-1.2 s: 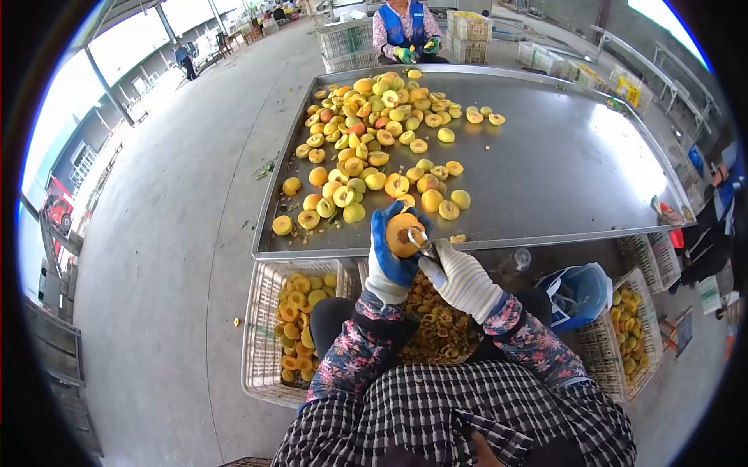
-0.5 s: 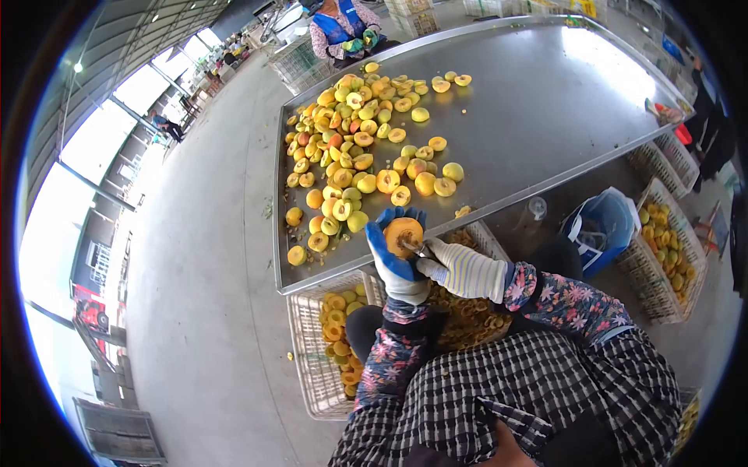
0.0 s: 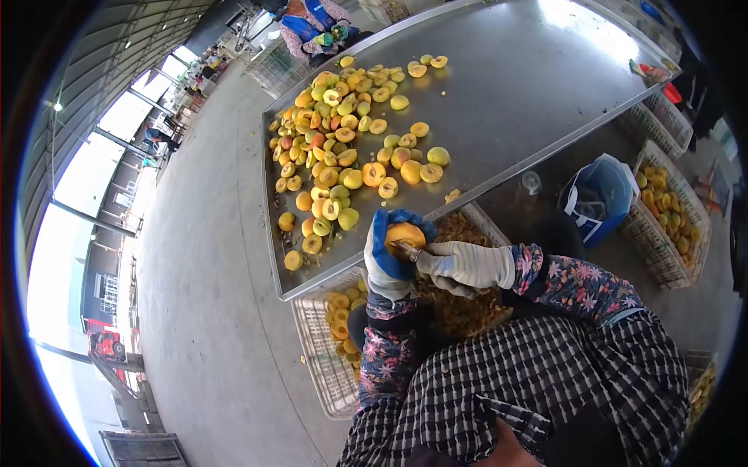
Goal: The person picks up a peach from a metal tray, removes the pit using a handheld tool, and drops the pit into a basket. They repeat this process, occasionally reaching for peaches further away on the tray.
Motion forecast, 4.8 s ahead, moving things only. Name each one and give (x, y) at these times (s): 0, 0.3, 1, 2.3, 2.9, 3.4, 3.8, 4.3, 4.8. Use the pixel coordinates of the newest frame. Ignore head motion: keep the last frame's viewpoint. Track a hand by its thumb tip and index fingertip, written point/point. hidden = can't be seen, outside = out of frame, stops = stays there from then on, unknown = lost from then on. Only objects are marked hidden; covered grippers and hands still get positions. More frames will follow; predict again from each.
metal pitting tool: (410, 251) (427, 245) (458, 271) (435, 244) (407, 245) (420, 253) (424, 257) (430, 266) (422, 266)
orange peach half: (404, 238) (422, 229) (402, 236) hidden hidden hidden hidden hidden hidden
yellow peach half: (388, 188) (388, 188) (388, 188) (371, 232) (385, 248) (397, 252) (402, 255) (405, 259) (408, 258)
left hand: (373, 217)/(398, 217) (399, 208)/(422, 212) (372, 212)/(397, 213) (348, 223)/(364, 207) (357, 244)/(385, 225) (359, 244)/(403, 230) (360, 246)/(403, 233) (366, 237)/(413, 244) (368, 228)/(412, 240)
right hand: (419, 258)/(428, 277) (435, 244)/(440, 271) (461, 283)/(467, 274) (445, 259)/(441, 239) (422, 263)/(420, 238) (435, 265)/(431, 248) (431, 273)/(433, 258) (434, 280)/(430, 268) (425, 279)/(429, 286)

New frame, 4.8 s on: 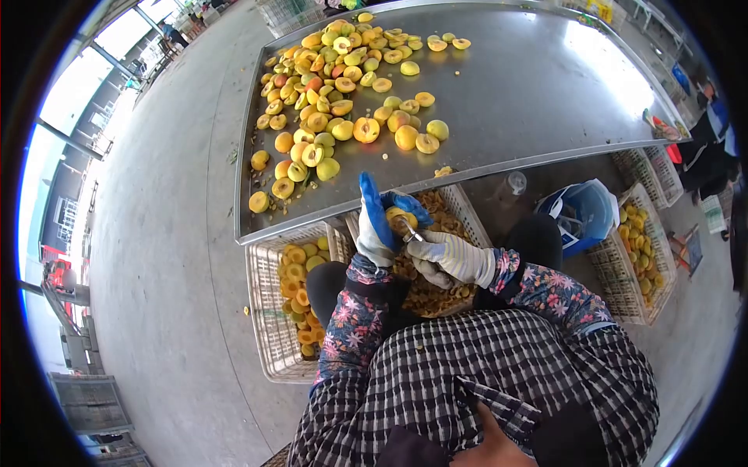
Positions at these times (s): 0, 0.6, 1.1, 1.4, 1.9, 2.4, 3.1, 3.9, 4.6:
metal pitting tool: (410, 233) (437, 263) (435, 261) (433, 262) (403, 195) (408, 219) (405, 210) (406, 233) (419, 234)
yellow peach half: (401, 221) (334, 226) hidden hidden hidden hidden hidden hidden hidden
yellow-green peach half: (327, 169) (327, 169) (323, 153) (338, 165) (379, 195) (391, 207) (391, 201) (396, 216) (403, 213)
left hand: (360, 178)/(405, 203) (315, 190)/(336, 202) (338, 170)/(329, 156) (342, 162)/(334, 154) (347, 179)/(372, 168) (383, 192)/(391, 185) (363, 194)/(381, 177) (382, 186)/(407, 199) (392, 188)/(403, 194)
right hand: (411, 247)/(412, 256) (444, 272)/(451, 259) (442, 271)/(447, 260) (439, 271)/(444, 259) (410, 219)/(414, 196) (412, 234)/(418, 213) (404, 235)/(413, 212) (410, 249)/(415, 234) (431, 231)/(429, 259)

